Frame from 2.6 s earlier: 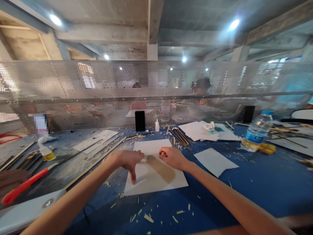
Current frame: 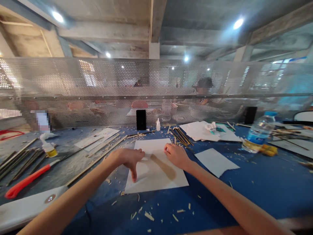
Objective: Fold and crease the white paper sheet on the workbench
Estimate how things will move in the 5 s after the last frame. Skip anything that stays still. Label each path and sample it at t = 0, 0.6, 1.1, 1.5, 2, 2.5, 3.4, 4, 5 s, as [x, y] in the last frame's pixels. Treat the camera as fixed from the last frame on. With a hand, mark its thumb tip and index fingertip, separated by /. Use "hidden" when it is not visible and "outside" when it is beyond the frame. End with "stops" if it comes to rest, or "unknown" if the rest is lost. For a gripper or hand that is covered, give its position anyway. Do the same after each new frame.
right hand: [165, 151]/[165, 153] [162, 154]/[162, 155] [162, 154]/[162, 155] [161, 154]/[161, 155] [161, 156]/[160, 156] [159, 157]/[159, 157] [163, 153]/[163, 154] [161, 156]/[162, 157] [160, 155]/[161, 155]

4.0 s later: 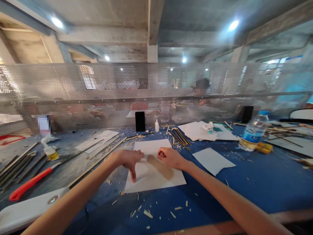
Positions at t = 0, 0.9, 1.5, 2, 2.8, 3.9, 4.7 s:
right hand: [159, 157]/[160, 157] [158, 155]/[160, 155] [156, 157]/[156, 157] [158, 156]/[158, 156] [158, 157]/[158, 158] [161, 152]/[161, 153] [160, 150]/[161, 151]

